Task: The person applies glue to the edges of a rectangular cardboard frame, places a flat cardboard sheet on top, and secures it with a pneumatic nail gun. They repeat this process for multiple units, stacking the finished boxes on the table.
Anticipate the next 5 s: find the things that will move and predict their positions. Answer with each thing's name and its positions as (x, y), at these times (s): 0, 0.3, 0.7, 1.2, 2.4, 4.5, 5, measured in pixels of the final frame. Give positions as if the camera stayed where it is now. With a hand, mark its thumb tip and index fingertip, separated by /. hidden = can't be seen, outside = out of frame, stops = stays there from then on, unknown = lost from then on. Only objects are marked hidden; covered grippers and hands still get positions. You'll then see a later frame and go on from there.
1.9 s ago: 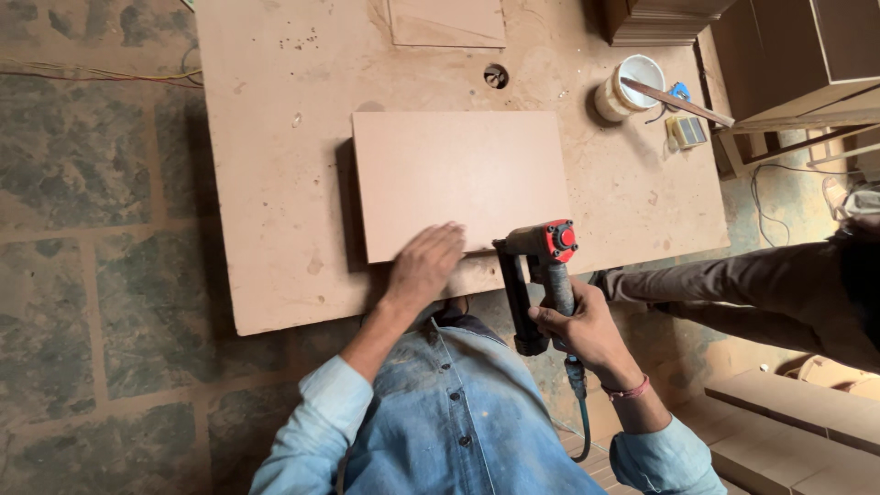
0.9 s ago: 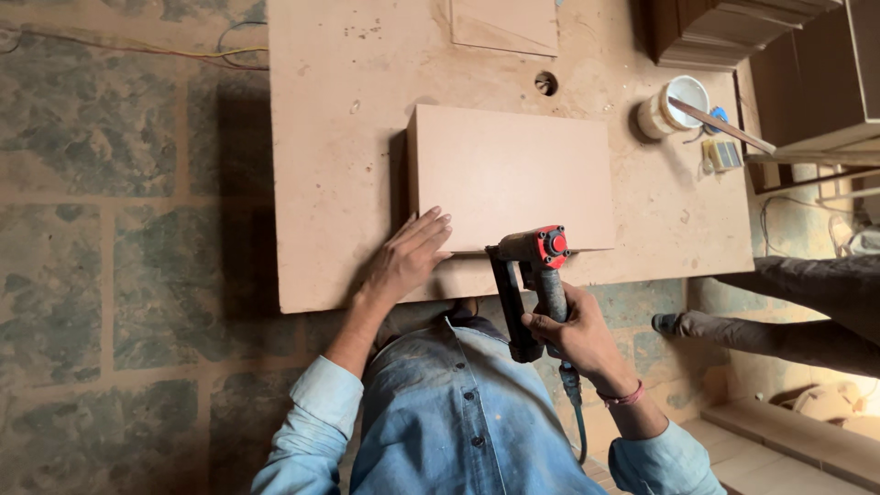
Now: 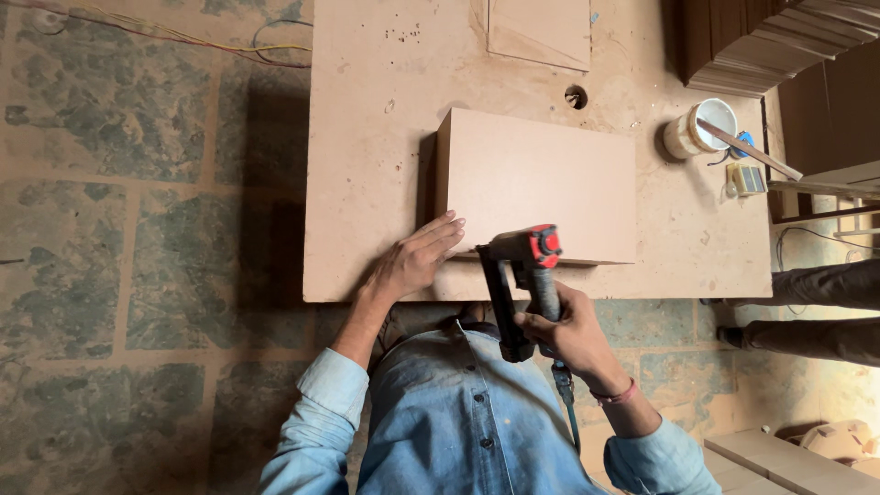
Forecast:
shallow rectangular cardboard box: (536, 190) (538, 188) (538, 218) (551, 228) (537, 153) (603, 156) (603, 156)
red and grey pneumatic nail gun: (524, 283) (655, 266) (695, 242) (717, 215) stops
wooden glue stick: (748, 150) (748, 150) (748, 150) (748, 150) (723, 119) (757, 156) (716, 196)
left hand: (446, 249)/(461, 232) (448, 210)/(440, 181) (445, 244)/(422, 210) (457, 193)/(431, 185) (429, 201)/(418, 190) unknown
right hand: (521, 316)/(528, 307) (648, 288)/(647, 273) (702, 241)/(690, 238) (603, 187)/(593, 176) (736, 141)/(742, 138) (723, 174)/(725, 174) (694, 205)/(688, 208)

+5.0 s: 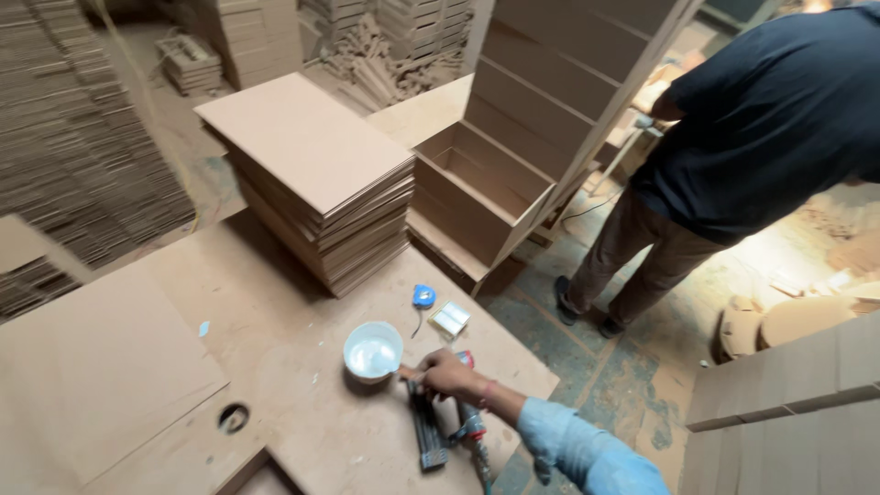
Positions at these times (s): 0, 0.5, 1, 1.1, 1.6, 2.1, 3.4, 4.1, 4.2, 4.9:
shallow rectangular cardboard box: (261, 480) (261, 480) outside outside outside outside outside stops
wooden glue stick: (415, 374) (425, 348) (414, 383) (396, 403) (358, 474) (362, 490) outside outside outside outside
right hand: (420, 374)/(418, 381) (428, 358)/(418, 350) (420, 380)/(410, 384) (402, 398)/(391, 401) (383, 451)/(346, 465) (393, 472)/(358, 481) outside outside outside outside/(358, 485)

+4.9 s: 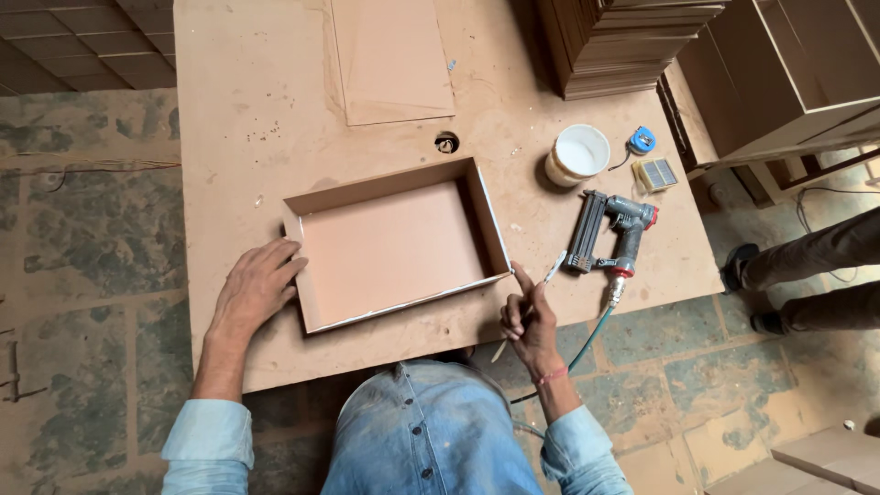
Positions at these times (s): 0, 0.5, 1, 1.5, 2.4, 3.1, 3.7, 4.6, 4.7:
shallow rectangular cardboard box: (395, 243) (397, 241) (399, 223) (408, 223) (411, 217) (378, 244) stops
wooden glue stick: (532, 300) (504, 317) (523, 320) (491, 335) (396, 361) (510, 298) (442, 330) (543, 301) (535, 293)
left hand: (290, 292)/(302, 260) (291, 286)/(301, 259) (379, 316)/(367, 314) (366, 312)/(353, 307) (354, 278)/(375, 234) (384, 304)/(373, 286) (275, 330)/(264, 318) (275, 329)/(268, 317) (278, 326)/(271, 314)
right hand: (545, 284)/(511, 266) (476, 332)/(493, 280) (527, 326)/(521, 305) (488, 347)/(483, 313) (413, 362)/(399, 335) (509, 300)/(517, 278) (458, 344)/(445, 311) (537, 300)/(540, 275) (534, 293)/(538, 271)

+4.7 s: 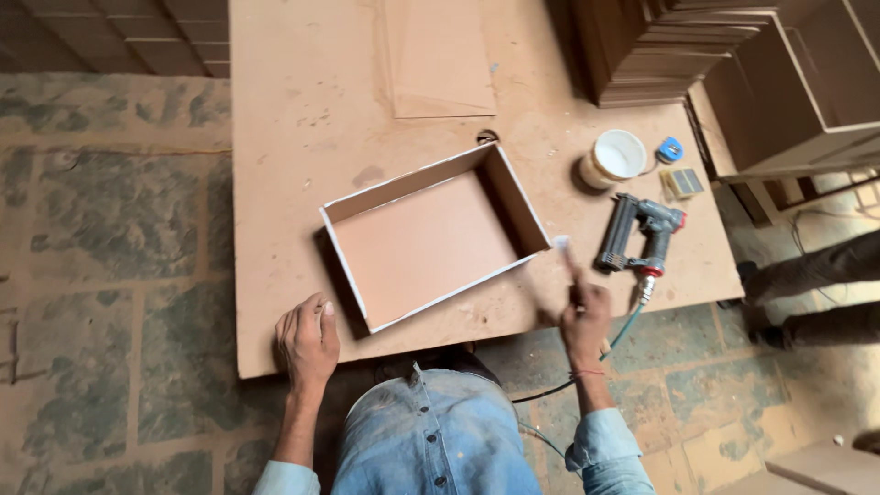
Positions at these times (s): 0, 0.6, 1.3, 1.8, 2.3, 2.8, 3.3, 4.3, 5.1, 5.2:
shallow rectangular cardboard box: (435, 234) (446, 253) (489, 231) (514, 233) (514, 233) (514, 233) (487, 227) (444, 245) (460, 244) (454, 245)
wooden glue stick: (579, 290) (654, 205) (667, 171) stops
flat cardboard sheet: hidden outside outside (580, 132) (477, 221) (475, 228) (468, 231) (424, 244) (441, 244) (438, 243)
left hand: (329, 307)/(321, 296) (345, 286)/(332, 262) (374, 279)/(353, 260) (466, 232)/(398, 161) (426, 308)/(366, 226) (424, 308)/(368, 230) (403, 308)/(366, 261) (474, 337)/(424, 314) (501, 328)/(470, 324) (500, 326)/(469, 324)
right hand: (569, 293)/(575, 271) (637, 204)/(628, 198) (685, 52)/(686, 26) (730, 86)/(725, 100) (551, 185)/(552, 177) (541, 195)/(547, 189) (576, 277)/(576, 262) (536, 236)/(533, 218) (536, 225)/(531, 220) (534, 224)/(530, 219)

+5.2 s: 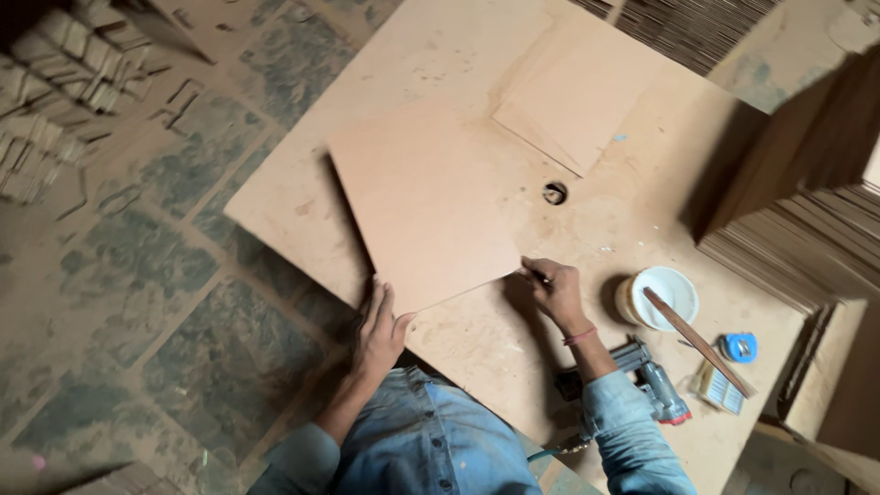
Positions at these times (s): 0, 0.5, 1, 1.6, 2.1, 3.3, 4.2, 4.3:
red and grey pneumatic nail gun: (630, 381) (630, 381) (630, 381) (596, 363) (548, 284) (505, 298) (467, 313) (467, 313)
right hand: (526, 270)/(527, 263) (532, 266)/(531, 260) (637, 380)/(666, 388) (597, 364)/(601, 364) (545, 292)/(566, 311) (497, 315)/(516, 310) (464, 334)/(480, 326) (464, 333)/(480, 325)

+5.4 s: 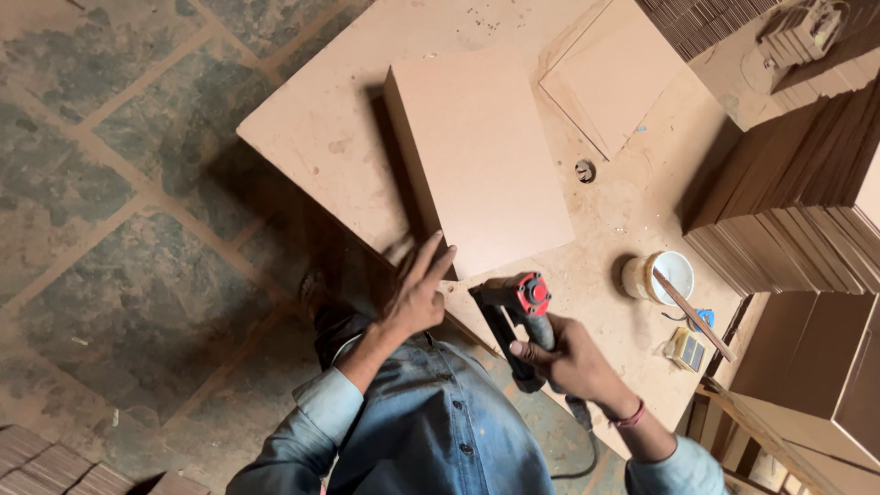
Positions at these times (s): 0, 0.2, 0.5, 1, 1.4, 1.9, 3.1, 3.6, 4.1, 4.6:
shallow rectangular cardboard box: (477, 162) (481, 176) (500, 175) (528, 213) (514, 225) stops
red and grey pneumatic nail gun: (516, 322) (490, 348) (483, 335) (567, 381) (563, 372) (543, 352) (584, 405) (594, 379) (577, 376) (576, 377)
flat cardboard sheet: (481, 159) (485, 172) (506, 172) (533, 211) (520, 223) stops
left hand: (433, 286)/(449, 242) (401, 193)/(415, 137) (412, 137)/(436, 69) (429, 215)/(438, 184) (424, 214)/(436, 185) (427, 217)/(438, 189) (537, 388)/(523, 391) (537, 399)/(522, 401) (517, 401)/(504, 400) (520, 406)/(502, 395)
right hand: (510, 346)/(513, 339) (478, 367)/(482, 362) (469, 349)/(476, 342) (557, 382)/(550, 403) (556, 370)/(551, 390) (533, 353)/(529, 377) (603, 426)/(585, 402) (632, 389)/(642, 391) (658, 373)/(678, 353) (670, 369)/(685, 360)

